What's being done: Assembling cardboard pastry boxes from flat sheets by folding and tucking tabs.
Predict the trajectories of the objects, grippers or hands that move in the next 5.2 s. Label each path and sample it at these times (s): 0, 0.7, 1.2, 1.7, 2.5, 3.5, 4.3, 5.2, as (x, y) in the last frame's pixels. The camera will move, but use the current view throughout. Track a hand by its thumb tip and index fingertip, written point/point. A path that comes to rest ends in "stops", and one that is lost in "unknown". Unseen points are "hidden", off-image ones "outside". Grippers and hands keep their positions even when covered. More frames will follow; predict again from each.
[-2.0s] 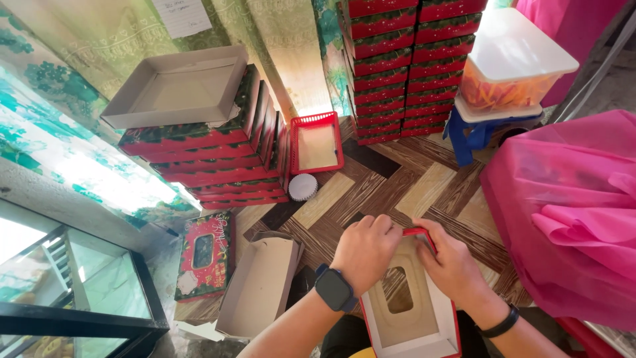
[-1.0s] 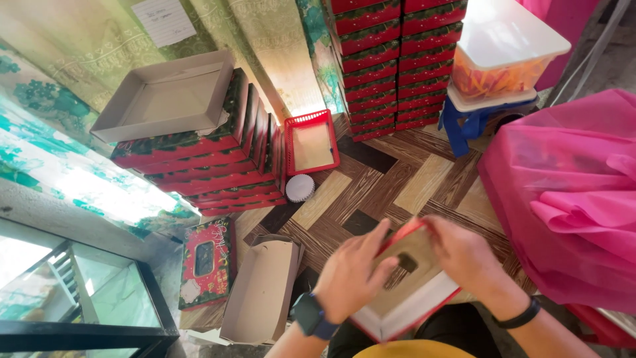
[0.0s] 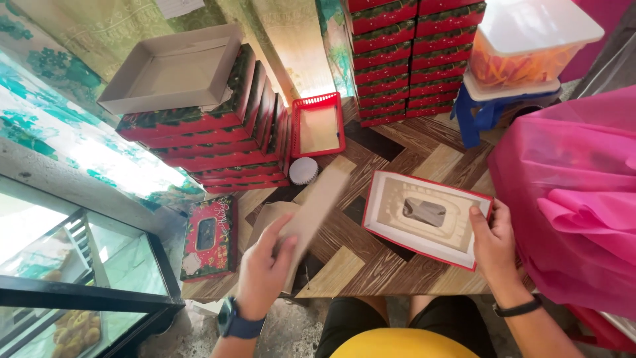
red windowed box lid: (427, 217) (415, 213) (415, 190) (419, 189) (412, 201) (416, 294) (414, 276) (416, 276)
plain brown cardboard box base: (313, 219) (386, 256) (401, 233) (410, 234) (407, 246) (407, 251) (418, 231) (422, 232)
left hand: (294, 240)/(294, 223) (332, 190)/(349, 200) (345, 207)/(336, 178) (350, 213)/(342, 177) (353, 221)/(348, 192) (335, 211)/(348, 193) (349, 231)/(345, 203) (342, 246)/(345, 220)
right hand: (476, 210)/(484, 200) (434, 228)/(443, 210) (455, 220)/(468, 194) (460, 227)/(480, 188) (455, 240)/(473, 202) (456, 239)/(468, 206) (468, 224)/(482, 199) (475, 227)/(491, 197)

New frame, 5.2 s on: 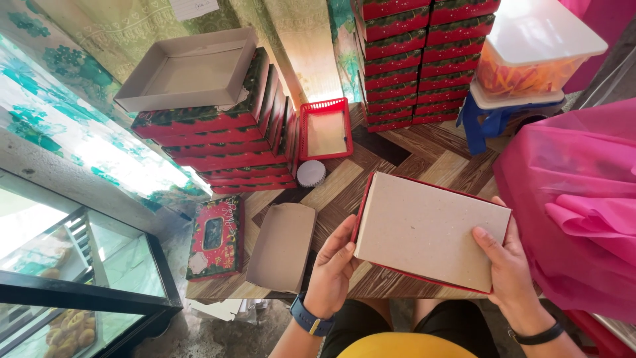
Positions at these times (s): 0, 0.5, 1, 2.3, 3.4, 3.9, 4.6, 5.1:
red windowed box lid: (422, 275) (423, 283) (422, 282) (405, 219) hidden hidden hidden hidden
plain brown cardboard box base: (431, 231) (435, 236) (433, 235) (426, 216) hidden hidden hidden hidden
left hand: (351, 244)/(353, 219) (356, 249)/(357, 219) (351, 245)/(353, 218) (395, 264)/(395, 229) (372, 251)/(364, 229) (376, 254)/(368, 236) (367, 255)/(360, 237) (369, 260)/(369, 257)
right hand: (481, 229)/(496, 200) (482, 234)/(496, 204) (482, 237)/(495, 210) (399, 263)/(401, 253) (508, 174)/(504, 134) unknown

